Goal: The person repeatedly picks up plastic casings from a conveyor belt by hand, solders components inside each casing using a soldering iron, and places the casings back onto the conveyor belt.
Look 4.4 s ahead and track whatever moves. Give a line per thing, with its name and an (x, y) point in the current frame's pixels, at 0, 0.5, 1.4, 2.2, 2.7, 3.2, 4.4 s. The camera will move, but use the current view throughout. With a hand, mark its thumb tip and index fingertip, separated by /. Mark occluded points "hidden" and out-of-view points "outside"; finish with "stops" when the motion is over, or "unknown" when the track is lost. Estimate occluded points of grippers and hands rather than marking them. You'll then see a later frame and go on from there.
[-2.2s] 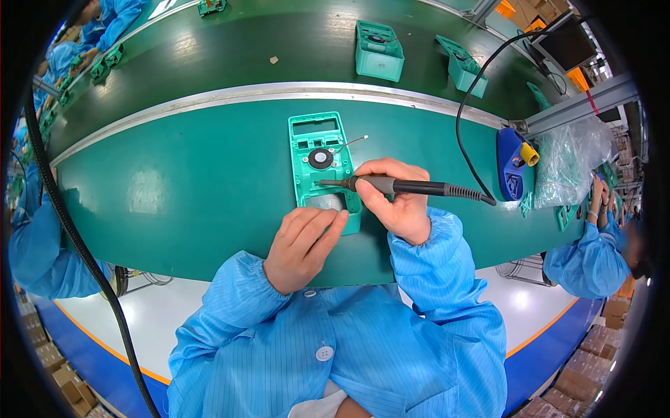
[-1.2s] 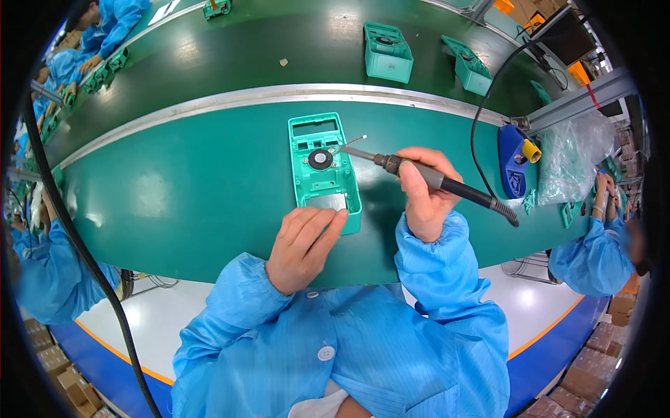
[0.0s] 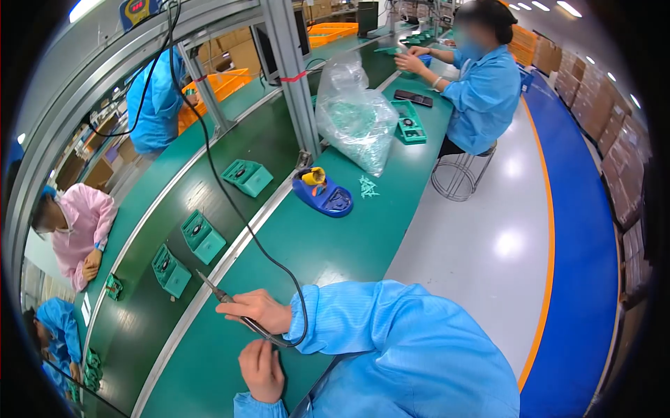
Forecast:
soldering iron: (241, 312) (239, 309) (238, 308) (233, 314) (231, 317) (233, 340) (217, 345)
green plastic casing: hidden hidden outside outside outside outside (214, 351)
left hand: (269, 355)/(263, 343) (260, 355)/(251, 344) (249, 353)/(242, 346) (231, 355)/(222, 350) (216, 376)/(204, 371) outside (240, 385)/(230, 372)
right hand: (230, 318)/(221, 308) (231, 311)/(222, 303) (233, 312)/(217, 302) (224, 315)/(211, 311) (224, 319)/(211, 314) (227, 341)/(211, 338) (211, 356)/(206, 347)

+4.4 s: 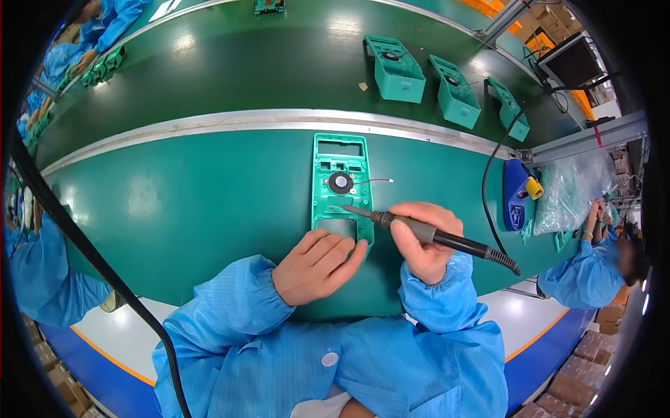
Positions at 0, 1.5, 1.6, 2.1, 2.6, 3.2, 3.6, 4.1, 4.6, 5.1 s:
soldering iron: (427, 233) (397, 245) (397, 245) (396, 243) (408, 232) (391, 230) (391, 230) (392, 229) (429, 220) (438, 205)
green plastic casing: (341, 190) (330, 190) (330, 190) (327, 190) (324, 189) (321, 189) (321, 189) (323, 189) (325, 189) (319, 124)
left hand: (342, 262)/(361, 245) (338, 261)/(351, 248) (335, 262)/(349, 248) (333, 261)/(345, 249) stops
right hand: (390, 225)/(395, 209) (358, 231)/(366, 221) (357, 232)/(364, 221) (355, 230)/(361, 219) (366, 224)/(373, 212) (351, 221)/(356, 208) (351, 219)/(356, 207) (352, 220)/(358, 207) (400, 211)/(405, 195) (416, 193)/(430, 171)

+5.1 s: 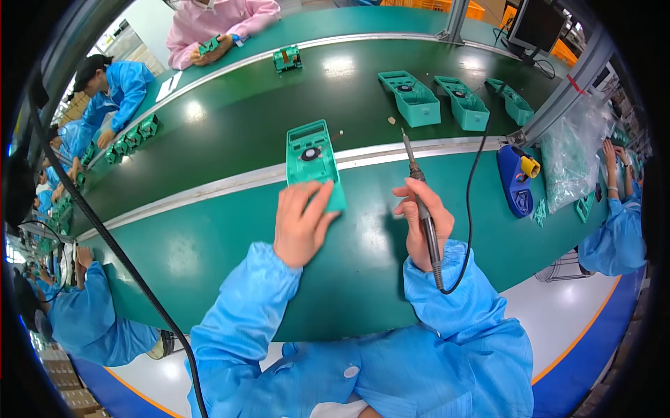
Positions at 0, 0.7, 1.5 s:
soldering iron: (423, 205) (399, 226) (372, 243)
green plastic casing: (313, 165) (292, 116) (292, 116)
left hand: (332, 212)/(331, 184) (370, 264)/(377, 248) (361, 269)/(368, 256)
right hand: (402, 200)/(407, 178) (383, 216)/(379, 199) (360, 233)/(349, 220)

